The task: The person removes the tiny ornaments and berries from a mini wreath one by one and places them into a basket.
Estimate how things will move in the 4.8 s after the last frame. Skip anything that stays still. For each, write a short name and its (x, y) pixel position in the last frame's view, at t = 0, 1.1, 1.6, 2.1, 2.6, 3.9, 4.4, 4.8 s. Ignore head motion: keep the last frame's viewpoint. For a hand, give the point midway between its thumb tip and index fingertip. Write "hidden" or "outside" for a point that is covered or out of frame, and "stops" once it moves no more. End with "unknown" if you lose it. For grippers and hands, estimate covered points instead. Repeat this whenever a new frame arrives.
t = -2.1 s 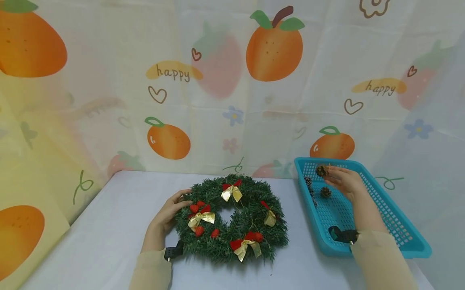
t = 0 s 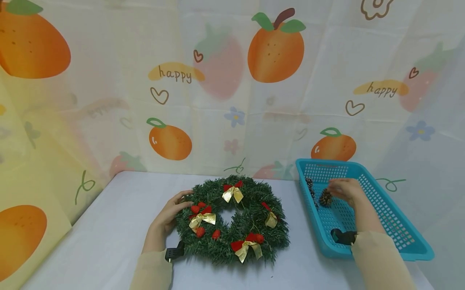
right hand: (325, 181) (322, 161) (312, 161) (303, 167) (289, 180) (262, 218) (256, 227) (255, 230)

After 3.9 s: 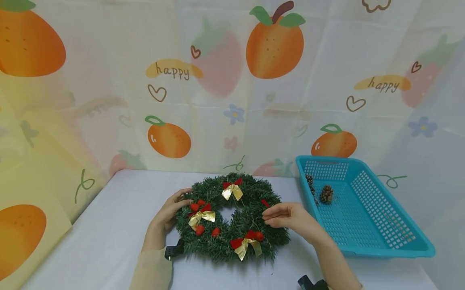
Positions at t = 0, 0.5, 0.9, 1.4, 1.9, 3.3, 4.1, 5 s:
red berry ornament: (259, 236) (259, 236) (259, 236) (259, 237) (259, 237) (261, 229) (269, 216) (294, 192)
right hand: (262, 217) (256, 225) (254, 228) (252, 233) (252, 234) (254, 226) (263, 212) (287, 189)

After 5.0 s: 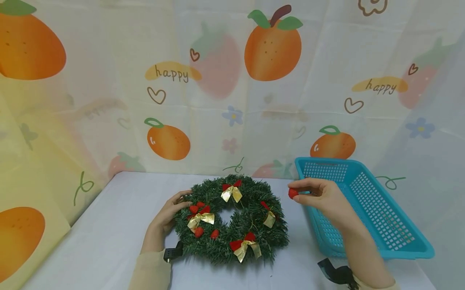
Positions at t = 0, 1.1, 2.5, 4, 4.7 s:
red berry ornament: (293, 193) (332, 166) (338, 177) (318, 205) (318, 205)
right hand: (286, 190) (326, 164) (331, 174) (334, 172) (333, 163)

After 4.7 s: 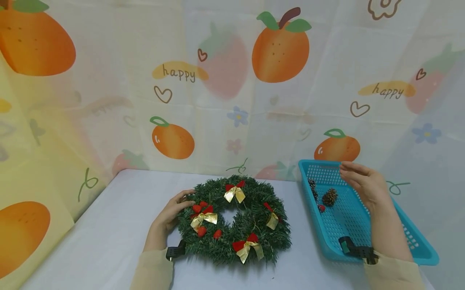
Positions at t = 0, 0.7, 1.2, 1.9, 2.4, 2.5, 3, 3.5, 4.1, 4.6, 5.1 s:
right hand: (338, 166) (328, 165) (315, 171) (301, 177) (283, 183) (277, 184) (254, 190) (235, 201) (219, 214) (215, 225) (212, 230)

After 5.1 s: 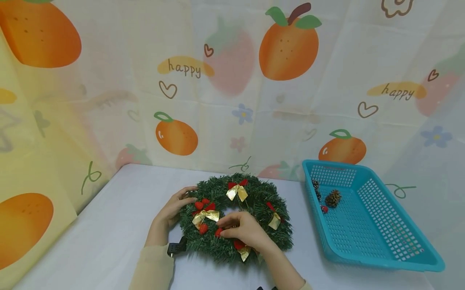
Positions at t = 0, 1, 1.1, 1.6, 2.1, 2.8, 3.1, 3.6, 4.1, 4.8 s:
red berry ornament: (219, 233) (220, 234) (220, 234) (219, 235) (220, 231) (224, 222) (233, 212) (249, 201) (274, 189) (312, 182)
right hand: (214, 228) (214, 230) (214, 231) (213, 233) (216, 228) (219, 218) (229, 208) (246, 197) (271, 186) (310, 179)

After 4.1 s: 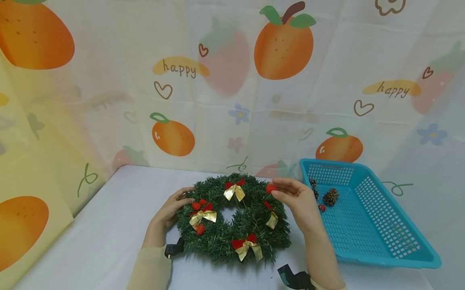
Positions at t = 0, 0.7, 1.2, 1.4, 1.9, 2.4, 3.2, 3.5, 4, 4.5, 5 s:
red berry ornament: (271, 188) (309, 181) (329, 182) (334, 183) (343, 188) (323, 207) stops
right hand: (268, 186) (307, 178) (326, 178) (331, 179) (340, 183) (343, 187) (341, 185) (340, 184) (337, 181) (325, 179) (299, 178)

